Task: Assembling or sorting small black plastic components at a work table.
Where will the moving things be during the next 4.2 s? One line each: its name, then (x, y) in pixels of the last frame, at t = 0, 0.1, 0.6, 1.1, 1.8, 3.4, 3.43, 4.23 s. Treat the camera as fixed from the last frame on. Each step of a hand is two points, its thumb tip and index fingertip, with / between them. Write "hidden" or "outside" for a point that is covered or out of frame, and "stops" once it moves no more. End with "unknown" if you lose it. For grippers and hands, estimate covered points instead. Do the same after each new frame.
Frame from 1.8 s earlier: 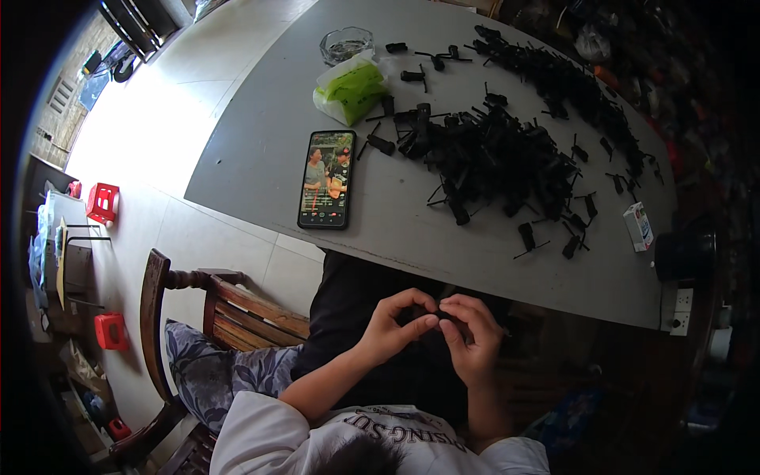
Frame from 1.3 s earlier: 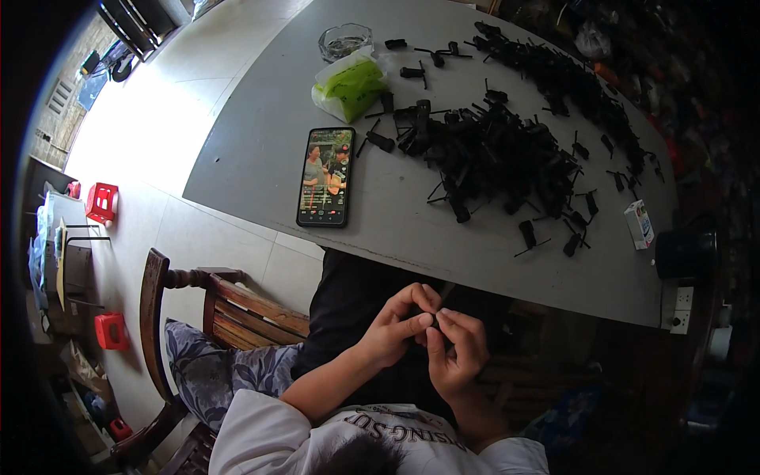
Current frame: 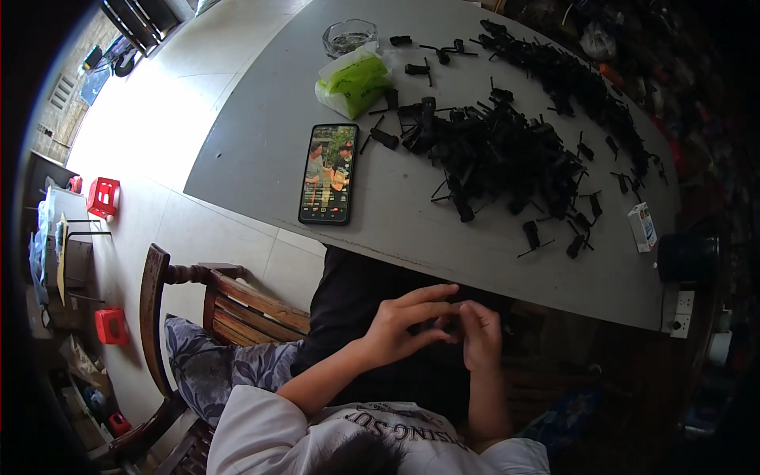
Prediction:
small black plastic part: (532, 234) (532, 234) (532, 234) (533, 233) (458, 327) (409, 389) (410, 388) hidden
small black plastic part: (464, 209) (464, 209) (464, 209) (464, 209) (464, 209) (464, 209) (464, 209) (443, 282)
left hand: (446, 336)/(455, 305) (439, 327)/(447, 301) (440, 325)/(446, 319) (438, 316)/(449, 289) (450, 334)/(457, 312) (403, 403)/(412, 387) (406, 397)/(414, 381) (434, 295)/(431, 278)
right hand: (456, 311)/(447, 304) (453, 314)/(457, 299) (455, 325)/(454, 312) (530, 254)/(536, 249) (474, 319)/(451, 304) (407, 397)/(405, 388) (409, 390)/(407, 380) (464, 264)/(459, 254)

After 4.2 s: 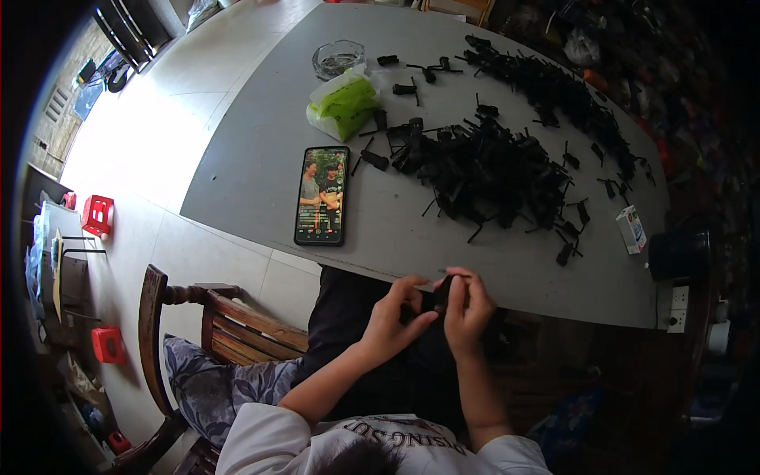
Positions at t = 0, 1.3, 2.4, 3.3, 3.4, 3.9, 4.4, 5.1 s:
small black plastic part: (437, 297) (448, 347) hidden hidden hidden hidden hidden hidden
small black plastic part: (474, 214) (474, 214) (461, 274) (442, 341) (445, 344) (443, 348) (437, 363) hidden
small black plastic part: (570, 230) (570, 230) (570, 230) (570, 230) (570, 230) (570, 230) (570, 230) (500, 297)
left hand: (429, 309)/(426, 293) (437, 364)/(446, 342) (410, 308)/(409, 312) (435, 353)/(451, 330) (434, 354)/(452, 331) (436, 360)/(440, 338) (423, 380)/(430, 360) (440, 339)/(434, 326)
right hand: (456, 278)/(452, 269) (461, 341)/(448, 337) (462, 282)/(471, 269) (455, 344)/(455, 332) (454, 344)/(453, 334) (462, 341)/(444, 333) (433, 368)/(427, 357) (499, 295)/(498, 286)

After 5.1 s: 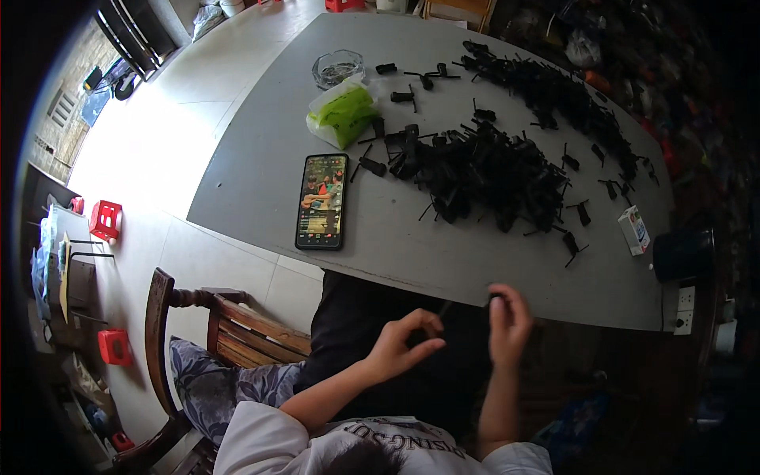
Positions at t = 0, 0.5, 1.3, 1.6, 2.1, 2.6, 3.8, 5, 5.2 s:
small black plastic part: (495, 299) (434, 354) (438, 359) (438, 356) (420, 389) (391, 336) hidden hidden hidden
small black plastic part: (570, 243) (570, 243) (570, 243) (570, 243) (570, 243) (565, 244) (415, 351) (423, 355) (403, 373)
left hand: (438, 342)/(432, 329) (431, 360)/(444, 340) (435, 366)/(448, 345) (439, 368)/(441, 345) (420, 402)/(431, 386) (384, 321)/(408, 327) (432, 362)/(435, 342) (436, 366)/(436, 348) (419, 387)/(419, 369)
right hand: (497, 299)/(496, 290) (442, 365)/(445, 348) (456, 346)/(446, 342) (463, 342)/(450, 338) (426, 400)/(422, 392) (559, 262)/(569, 244) (443, 352)/(448, 339) (454, 340)/(443, 338) (438, 373)/(421, 370)

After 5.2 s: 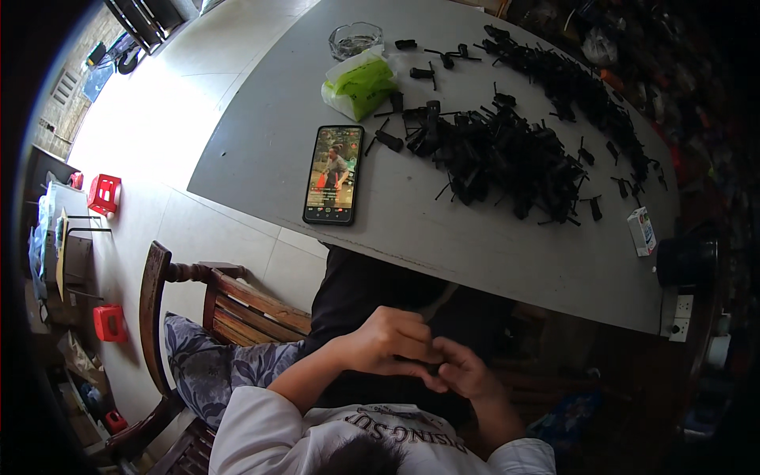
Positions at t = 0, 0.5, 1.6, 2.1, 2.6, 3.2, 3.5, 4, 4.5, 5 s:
small black plastic part: (432, 366) (418, 380) hidden hidden hidden hidden hidden hidden hidden hidden
small black plastic part: hidden hidden (503, 190) (504, 205) (462, 276) (447, 333) (446, 331) (449, 324) (449, 351) (431, 377)
left hand: (428, 375)/(429, 356) (411, 392)/(417, 373) (424, 324)/(431, 309) (447, 313)/(454, 303) (442, 286)/(459, 282) (430, 327)/(435, 311) (440, 340)/(444, 323) (443, 333)/(447, 314) (441, 359)/(454, 339) (427, 384)/(429, 365)
right hand: (447, 360)/(429, 356) (423, 386)/(407, 384) (499, 182)/(503, 173) (503, 206)/(510, 186) (462, 284)/(463, 259) (466, 359)/(456, 324) (448, 341)/(452, 327) (458, 323)/(456, 316) (464, 329)/(448, 329) (438, 379)/(423, 376)

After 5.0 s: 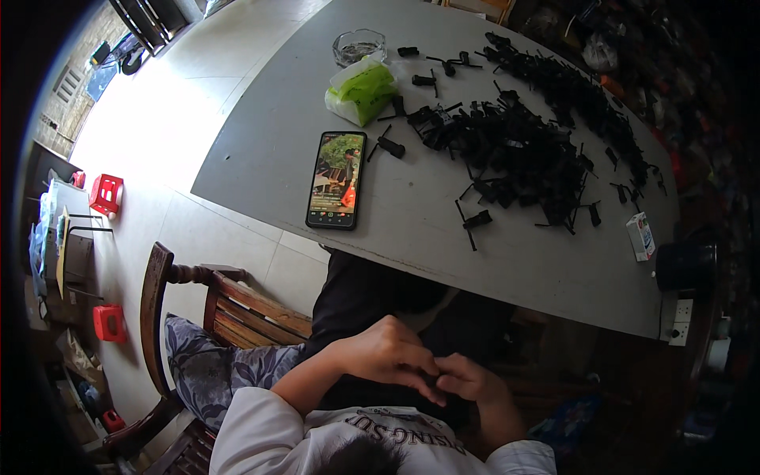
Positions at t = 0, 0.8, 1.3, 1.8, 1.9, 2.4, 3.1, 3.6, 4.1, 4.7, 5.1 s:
small black plastic part: (477, 220) (478, 225) (438, 309) (440, 324) (449, 328) (447, 352) (450, 337) (450, 347) (416, 366) (364, 332) hidden
small black plastic part: (391, 146) (391, 146) (391, 146) (391, 146) (391, 146) (391, 146) (391, 146) (391, 146) (391, 146) (412, 180) (429, 293)
left hand: (427, 386)/(429, 367) (412, 332)/(409, 336) (427, 308)/(432, 289) (439, 335)/(438, 321) (438, 338)/(436, 323) (436, 355)/(440, 340) (442, 346)/(451, 327) (448, 363)/(449, 338) (414, 377)/(422, 357) (380, 305)/(376, 321) (431, 314)/(421, 285)
right hand: (439, 381)/(423, 379) (473, 235)/(479, 222) (467, 325)/(453, 321) (439, 330)/(451, 318) (443, 331)/(451, 321) (471, 362)/(454, 341) (462, 330)/(465, 331) (478, 341)/(453, 333) (421, 371)/(419, 357) (414, 196)/(412, 177) (438, 278)/(431, 270)

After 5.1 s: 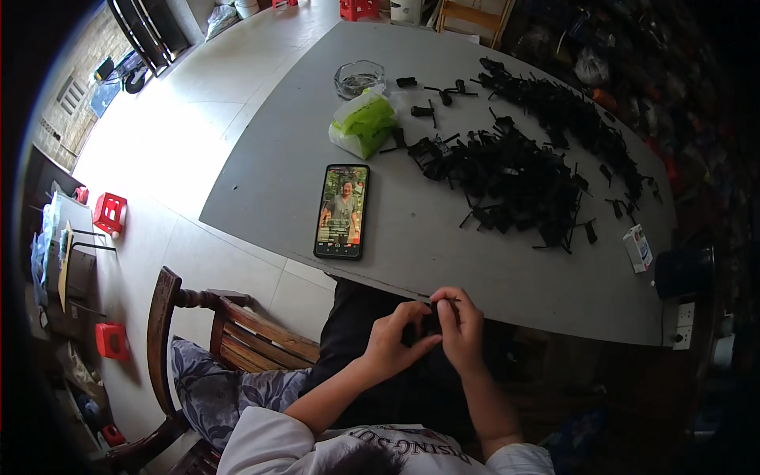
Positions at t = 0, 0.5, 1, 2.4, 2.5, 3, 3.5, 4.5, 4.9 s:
small black plastic part: (432, 318) (435, 354) (441, 359) (402, 342) (400, 349) hidden hidden hidden hidden
small black plastic part: hidden hidden hidden (481, 213) (477, 215) (453, 292) (439, 370) (441, 363) (430, 397)
left hand: (435, 337)/(424, 310) (430, 368)/(441, 350) (434, 364)/(450, 342) (418, 353)/(419, 342) (410, 348)/(413, 346) (426, 324)/(417, 321) (427, 373)/(441, 353) (437, 377)/(438, 355) (426, 405)/(435, 387)
right hand: (440, 303)/(433, 296) (430, 368)/(436, 354) (447, 356)/(455, 346) (462, 246)/(472, 225) (469, 229)/(474, 209) (468, 277)/(468, 272) (441, 387)/(444, 363) (456, 359)/(442, 352) (430, 402)/(426, 395)

